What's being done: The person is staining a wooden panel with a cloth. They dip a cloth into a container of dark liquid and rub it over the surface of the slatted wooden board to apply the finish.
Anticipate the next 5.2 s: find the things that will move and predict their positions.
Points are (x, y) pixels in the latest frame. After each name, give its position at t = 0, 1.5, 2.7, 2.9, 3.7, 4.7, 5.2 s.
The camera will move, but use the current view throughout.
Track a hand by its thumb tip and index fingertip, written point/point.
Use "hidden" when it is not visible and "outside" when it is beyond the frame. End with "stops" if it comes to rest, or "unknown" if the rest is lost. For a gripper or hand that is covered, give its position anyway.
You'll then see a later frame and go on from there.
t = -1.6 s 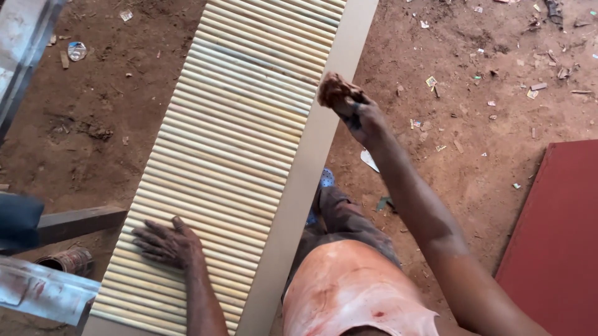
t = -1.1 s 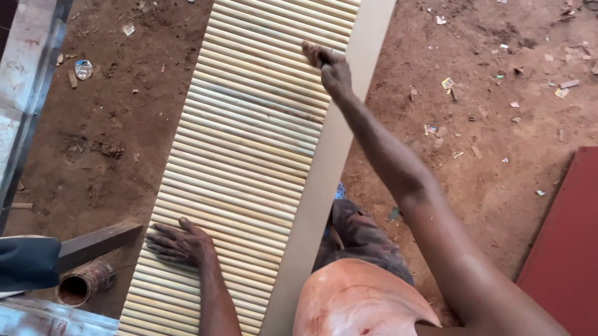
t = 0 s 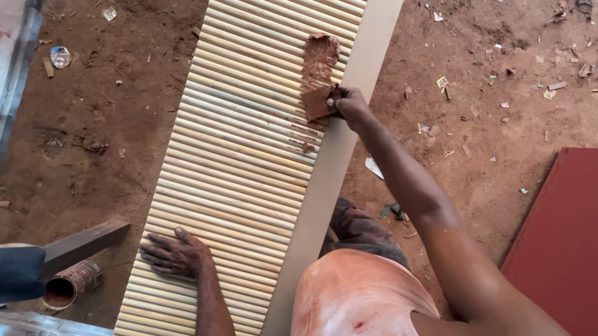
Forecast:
small flat brown scraper: (320, 103) (369, 158) (331, 199) (332, 90) (343, 47) (339, 51) (350, 34)
right hand: (331, 103)/(324, 93) (373, 167)/(374, 160) (339, 198)/(328, 195) (339, 91)/(330, 90) (359, 62)/(354, 61) (354, 63)/(338, 52) (348, 44)/(351, 28)

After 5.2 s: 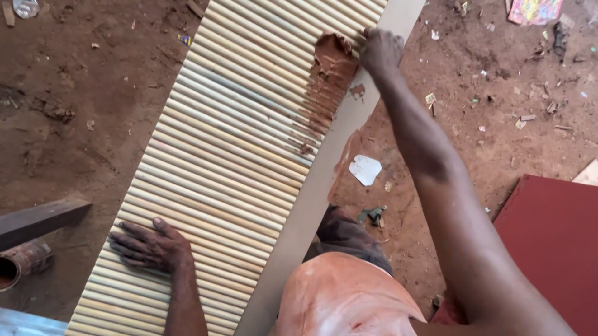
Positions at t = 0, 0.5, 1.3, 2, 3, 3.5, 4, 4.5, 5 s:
small flat brown scraper: (361, 40) (327, 108) (290, 189) (339, 55) (274, 182) (315, 86) (305, 81) (309, 74) (269, 168)
left hand: (156, 218)/(120, 224) (155, 221)/(120, 226) (157, 221)/(120, 226) (158, 219)/(123, 223) (156, 222)/(118, 226) (143, 211)/(106, 213) stops
right hand: (357, 49)/(362, 34) (329, 109)/(325, 115) (292, 193)/(291, 185) (342, 66)/(340, 64) (280, 187)/(274, 184) (315, 96)/(309, 90) (307, 88)/(303, 85) (305, 81)/(304, 77) (274, 176)/(267, 173)

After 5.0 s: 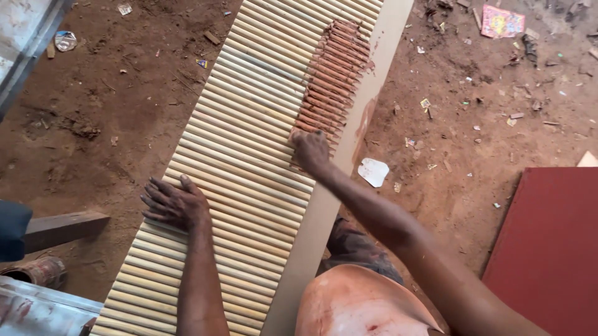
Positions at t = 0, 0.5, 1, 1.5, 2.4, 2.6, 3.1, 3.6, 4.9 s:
small flat brown scraper: (296, 137) (305, 84) (303, 66) (318, 49) (285, 157) (310, 45) (305, 50) (302, 63) (332, 25)
right hand: (301, 143)/(294, 142) (308, 92)/(299, 84) (311, 63)/(307, 60) (315, 56)/(314, 58) (286, 159)/(278, 156) (308, 47)/(307, 55) (308, 54)/(308, 58) (300, 71)/(297, 65) (335, 28)/(328, 26)

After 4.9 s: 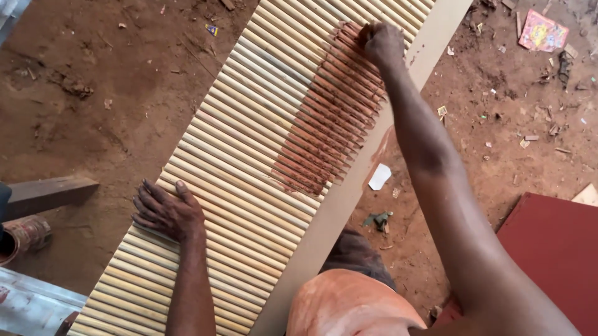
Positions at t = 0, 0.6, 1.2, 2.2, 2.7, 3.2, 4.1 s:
small flat brown scraper: (366, 35) (301, 157) (361, 88) (325, 147) (285, 214) (339, 48) (341, 16)
right hand: (369, 38)/(362, 34) (307, 159)/(298, 156) (365, 94)/(354, 87) (324, 148)/(319, 146) (290, 219)/(282, 213) (341, 48)/(339, 43) (337, 24)/(335, 26)

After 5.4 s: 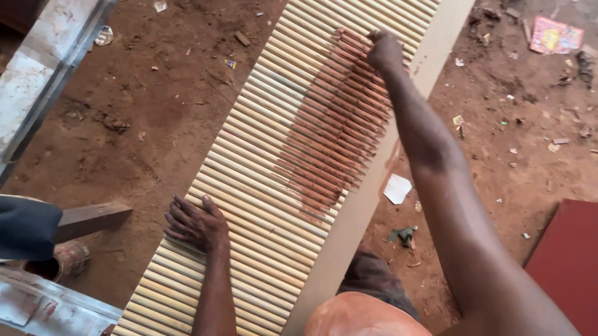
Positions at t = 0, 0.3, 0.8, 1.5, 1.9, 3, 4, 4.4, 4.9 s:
small flat brown scraper: (374, 37) (348, 60) (290, 169) (275, 148) (392, 41) (308, 184) (309, 86) (295, 123) (303, 91)
right hand: (380, 52)/(368, 36) (345, 66)/(343, 61) (294, 172)/(291, 170) (282, 159)/(276, 141) (382, 46)/(388, 31) (306, 196)/(310, 189) (306, 90)/(308, 87) (292, 138)/(290, 124) (310, 96)/(304, 95)

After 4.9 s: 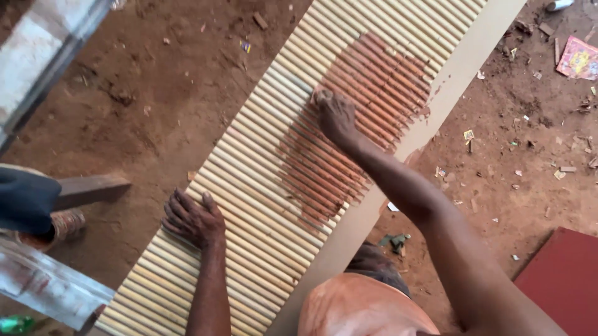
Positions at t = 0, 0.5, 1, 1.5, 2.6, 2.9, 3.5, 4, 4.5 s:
small flat brown scraper: (319, 97) (302, 107) (294, 136) (322, 131) (351, 132) (433, 79) (438, 88) (383, 163) (381, 180)
left hand: (206, 192)/(177, 190) (206, 190)/(176, 187) (207, 192)/(177, 190) (225, 182)/(200, 162) (249, 146)/(227, 124) (249, 142)/(228, 120) (249, 142)/(230, 121) (247, 144)/(227, 123) (235, 181)/(214, 160)
right hand: (325, 103)/(319, 101) (311, 108)/(308, 105) (308, 130)/(305, 125) (323, 138)/(324, 134) (362, 132)/(360, 130) (422, 89)/(419, 86) (440, 89)/(436, 92) (395, 163)/(382, 162) (383, 184)/(375, 176)

